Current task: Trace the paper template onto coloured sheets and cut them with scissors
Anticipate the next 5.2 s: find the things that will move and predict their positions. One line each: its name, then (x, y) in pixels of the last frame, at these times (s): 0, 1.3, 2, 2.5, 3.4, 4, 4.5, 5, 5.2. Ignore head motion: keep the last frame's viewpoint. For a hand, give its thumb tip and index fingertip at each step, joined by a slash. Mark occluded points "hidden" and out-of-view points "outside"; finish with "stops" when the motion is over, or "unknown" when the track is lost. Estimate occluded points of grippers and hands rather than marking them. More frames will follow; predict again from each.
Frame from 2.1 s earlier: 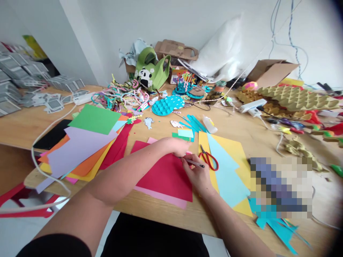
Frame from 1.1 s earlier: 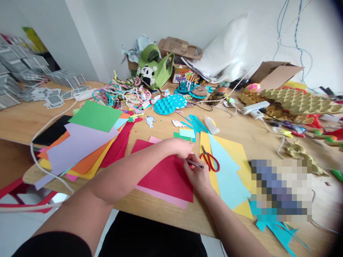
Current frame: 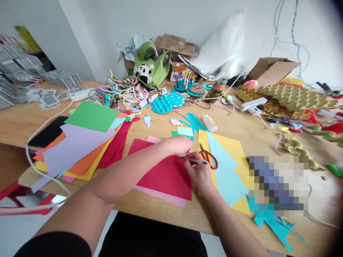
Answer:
grey pen: (195, 161) (196, 161) (199, 159) (202, 158) (204, 158) stops
right hand: (186, 159)/(186, 161) (187, 159)/(187, 162) (189, 158)/(191, 161) (193, 157)/(193, 161) (195, 157)/(195, 161) (196, 157)/(197, 160) (191, 158)/(192, 159) (193, 156)/(194, 160) (193, 156)/(195, 160)

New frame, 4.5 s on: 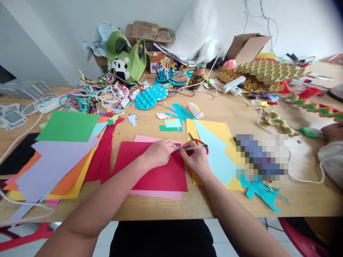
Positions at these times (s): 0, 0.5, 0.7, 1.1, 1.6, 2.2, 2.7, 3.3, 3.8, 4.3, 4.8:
left hand: (170, 152)/(175, 154) (170, 151)/(175, 154) (170, 151)/(176, 153) (172, 151)/(177, 152) (172, 151)/(177, 152) (172, 152)/(175, 153) (171, 151)/(175, 153) (173, 152)/(178, 150) stops
right hand: (181, 150)/(182, 151) (183, 148)/(185, 152) (183, 148)/(185, 152) (184, 148)/(186, 151) (184, 148)/(186, 151) (183, 146)/(184, 151) (184, 146)/(185, 151) (185, 146)/(187, 151) (187, 146)/(188, 150) stops

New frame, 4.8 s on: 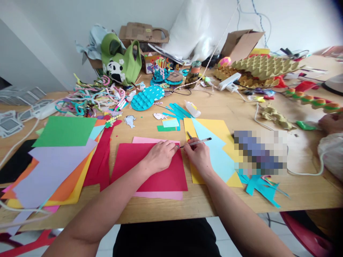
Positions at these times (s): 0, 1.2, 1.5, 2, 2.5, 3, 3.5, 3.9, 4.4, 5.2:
grey pen: (196, 143) (188, 134) (189, 134) (189, 134) (189, 135) (189, 135) (191, 135) (191, 136) (191, 137) (211, 138)
right hand: (186, 145)/(187, 148) (182, 138)/(182, 142) (182, 137)/(182, 141) (182, 137)/(182, 141) (181, 139)/(182, 142) (182, 138)/(183, 142) (186, 138)/(186, 142) (185, 139)/(185, 143) (184, 141)/(184, 145) (198, 134)/(197, 138)

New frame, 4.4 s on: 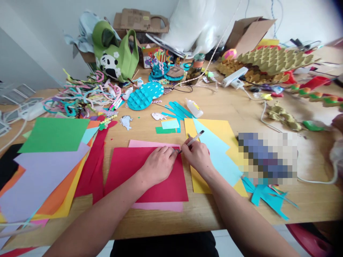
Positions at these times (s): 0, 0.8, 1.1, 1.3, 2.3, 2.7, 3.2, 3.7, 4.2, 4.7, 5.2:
grey pen: (192, 141) (217, 148) (219, 144) (215, 141) (185, 153) (185, 152) (185, 152) (185, 151) (191, 152) (203, 146) (205, 151)
small pale blue paper template: (176, 152) (175, 155) (174, 160) (171, 159) (169, 158) (168, 157) (168, 157) (169, 158) (170, 159) (170, 154) (174, 159)
left hand: (174, 160)/(176, 154) (171, 159)/(178, 152) (168, 156)/(178, 148) (167, 154)/(172, 144) (159, 154)/(163, 144) (158, 154)/(165, 145) (159, 155)/(165, 146) (159, 156)/(166, 145) (163, 154)/(167, 144) (163, 153)/(164, 140) (165, 154)/(167, 143)
right hand: (184, 146)/(184, 150) (199, 140)/(198, 144) (203, 137)/(201, 141) (200, 135)/(196, 130) (182, 151)/(174, 150) (180, 151)/(175, 149) (179, 151)/(174, 148) (181, 152)/(176, 147) (182, 152)/(179, 146) (185, 143)/(186, 138) (184, 146)/(185, 141)

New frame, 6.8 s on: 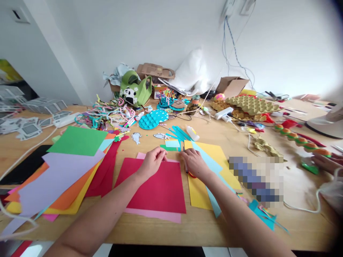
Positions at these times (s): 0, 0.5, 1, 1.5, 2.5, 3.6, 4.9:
red paper sheet: (151, 185) (150, 181) (149, 181) (157, 143) (139, 138) (136, 138) (141, 139)
red-handled scissors: (191, 173) (191, 173) (191, 173) (191, 173) (190, 158) (175, 170) (176, 169)
left hand: (167, 153)/(168, 155) (168, 192)/(170, 200) (163, 209)/(154, 222) (147, 152)/(143, 145) (132, 147)/(130, 143) (131, 146)/(127, 142) (134, 147)/(131, 143)
right hand: (186, 159)/(180, 156) (162, 176)/(160, 160) (162, 160)/(165, 160) (185, 139)/(184, 141) (189, 161)/(192, 160) (167, 171)/(173, 177) (168, 170)/(176, 175)

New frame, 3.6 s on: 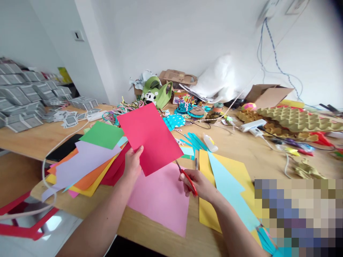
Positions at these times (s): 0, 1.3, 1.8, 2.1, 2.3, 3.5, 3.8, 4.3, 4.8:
red paper sheet: (150, 138) (155, 140) (156, 141) (159, 143) (158, 143) (160, 144) stops
left hand: (144, 145)/(142, 141) (147, 147)/(145, 142) (148, 147)/(146, 142) stops

